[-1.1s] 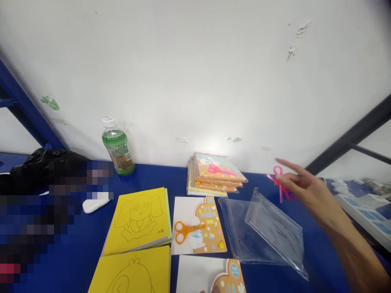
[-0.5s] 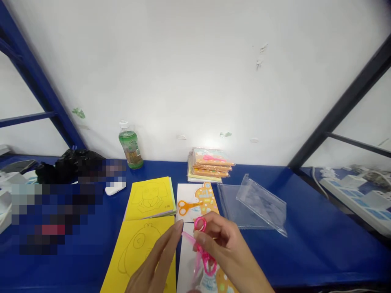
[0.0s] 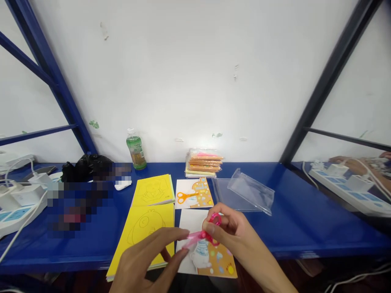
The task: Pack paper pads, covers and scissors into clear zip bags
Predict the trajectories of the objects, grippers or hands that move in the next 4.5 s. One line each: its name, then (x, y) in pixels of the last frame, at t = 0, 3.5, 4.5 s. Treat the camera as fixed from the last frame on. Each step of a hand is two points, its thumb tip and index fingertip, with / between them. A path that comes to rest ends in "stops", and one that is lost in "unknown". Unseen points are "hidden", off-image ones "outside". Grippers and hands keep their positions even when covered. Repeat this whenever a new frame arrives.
pink scissors: (203, 233) (201, 222) (201, 222)
orange and white rabbit cover: (206, 248) (214, 236) hidden
right hand: (204, 224)/(209, 228) (244, 234)/(246, 259) unknown

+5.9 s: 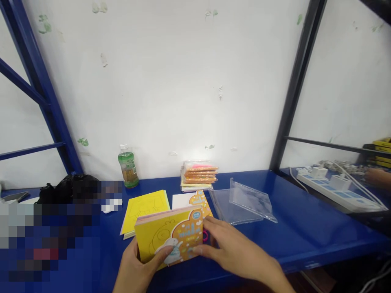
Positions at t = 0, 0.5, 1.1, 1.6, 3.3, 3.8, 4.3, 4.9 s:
yellow paper pad with fish drawing: (168, 236) (159, 217) (157, 213) (172, 224) (165, 234) (176, 195) (173, 230) (171, 231)
orange and white rabbit cover: (183, 240) (177, 219) (175, 215) (189, 227) (177, 226) (176, 217) (172, 242) (169, 243)
clear zip bag: (233, 208) (237, 206) (239, 204) (227, 191) (219, 220) (183, 232) (174, 232) (170, 231)
left hand: (174, 240)/(162, 233) (163, 219)/(154, 214) (165, 212)/(154, 202) (176, 220)/(166, 211) (157, 227)/(149, 230) (165, 219)/(148, 194) (163, 216)/(154, 202) (163, 212)/(153, 202)
right hand: (196, 244)/(191, 231) (253, 204)/(253, 205) (252, 196)/(261, 206) (257, 211)/(242, 200) (219, 221)/(222, 185) (199, 214)/(192, 208) (204, 209)/(194, 212) (212, 243)/(213, 238)

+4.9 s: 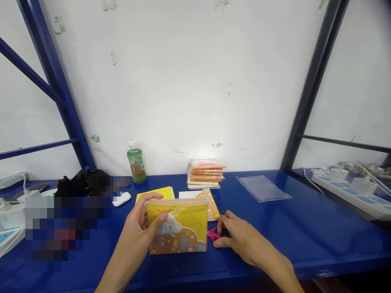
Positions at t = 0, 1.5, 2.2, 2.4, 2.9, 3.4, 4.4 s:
pink scissors: (214, 235) (197, 228) (188, 245) (187, 245) (174, 239) (156, 178) (157, 186)
yellow paper pad with fish drawing: (178, 227) hidden hidden hidden hidden (151, 174) (143, 185)
yellow paper pad with dog drawing: (156, 195) (156, 195) (156, 195) (156, 195) (156, 195) (156, 195) (144, 221)
orange and white rabbit cover: (177, 239) (192, 245) (194, 245) (194, 246) (185, 238) (160, 178) (160, 187)
clear zip bag: (178, 228) hidden hidden hidden hidden (151, 174) (143, 185)
left hand: (170, 208)/(160, 198) (187, 223)/(180, 205) (177, 215)/(171, 215) (178, 220)/(166, 229) (167, 211)/(152, 227) (83, 185)/(79, 189) (125, 205)/(127, 199)
right hand: (219, 242)/(220, 237) (215, 222)/(195, 212) (221, 220)/(219, 214) (220, 210)/(223, 221) (204, 207)/(199, 206) (166, 165)/(167, 160) (169, 179)/(176, 179)

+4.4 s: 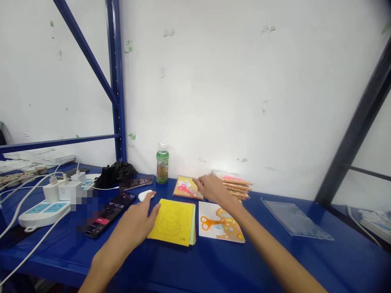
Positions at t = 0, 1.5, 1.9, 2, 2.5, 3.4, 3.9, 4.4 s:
yellow paper pad with fish drawing: (188, 188) (214, 186) stops
yellow paper pad with dog drawing: (173, 221) hidden hidden (193, 238) (192, 239) (187, 208) (196, 217) (220, 229)
orange and white rabbit cover: (188, 191) (196, 189) stops
orange and white rabbit cover: (221, 222) (221, 222) (221, 222) (221, 222) (221, 222) (244, 214) (250, 224) (244, 235)
clear zip bag: (188, 188) (214, 186) stops

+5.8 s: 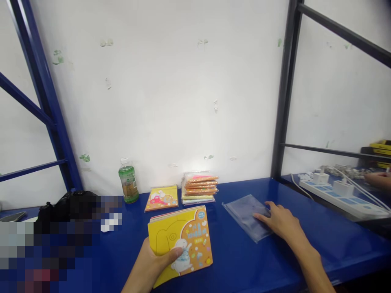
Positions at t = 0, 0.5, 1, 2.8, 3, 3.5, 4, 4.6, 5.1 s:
orange scissors: hidden hidden hidden hidden hidden hidden (197, 240) (220, 196) (201, 216)
yellow paper pad with dog drawing: (180, 246) (173, 244) (168, 245) (169, 268) (161, 229) (176, 234) (154, 240) (173, 248) (183, 248)
orange and white rabbit cover: (194, 246) (189, 242) (182, 243) (171, 261) (174, 236) (172, 251) (156, 250) (171, 260) (183, 261)
clear zip bag: (250, 216) (227, 216) (227, 210) (180, 253) (182, 246) (171, 266) (155, 239) (172, 246) (182, 245)
left hand: (186, 244)/(182, 233) (178, 238)/(174, 229) (175, 237)/(171, 230) unknown
right hand: (256, 211)/(265, 205) (234, 202)/(234, 201) (246, 196)/(242, 204) (203, 247)/(186, 237) (189, 242)/(184, 235) (185, 231)/(185, 224) (196, 229)/(199, 235) (228, 208)/(230, 213) (220, 217)/(217, 219)

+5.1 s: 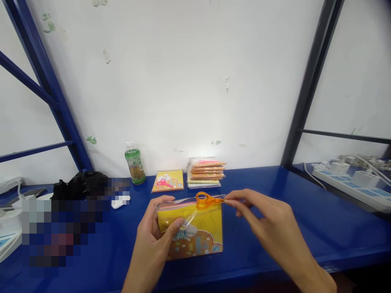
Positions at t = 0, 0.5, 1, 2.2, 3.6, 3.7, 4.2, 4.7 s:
orange scissors: (208, 199) (211, 198) (210, 198) (206, 204) (205, 242) (205, 242) (171, 199) (172, 181)
yellow paper pad with dog drawing: (190, 230) (190, 230) (190, 230) (191, 230) (193, 232) (194, 231) (162, 193) (169, 179)
orange and white rabbit cover: (191, 243) (191, 243) (191, 243) (192, 244) (193, 245) (193, 244) (162, 203) (168, 183)
clear zip bag: (190, 228) (190, 228) (190, 228) (191, 229) (193, 232) (194, 231) (162, 193) (169, 179)
left hand: (184, 214)/(171, 200) (183, 214)/(171, 200) (185, 216)/(172, 199) (182, 224)/(182, 223) (173, 225)/(167, 230) (173, 222)/(164, 233) (152, 170)/(146, 173) (166, 177)/(163, 171)
right hand: (230, 201)/(226, 203) (234, 200)/(229, 201) (234, 200)/(229, 201) (232, 202)/(227, 204) (220, 214)/(216, 214) (221, 209)/(215, 214) (248, 184)/(238, 190) (238, 179)/(233, 188)

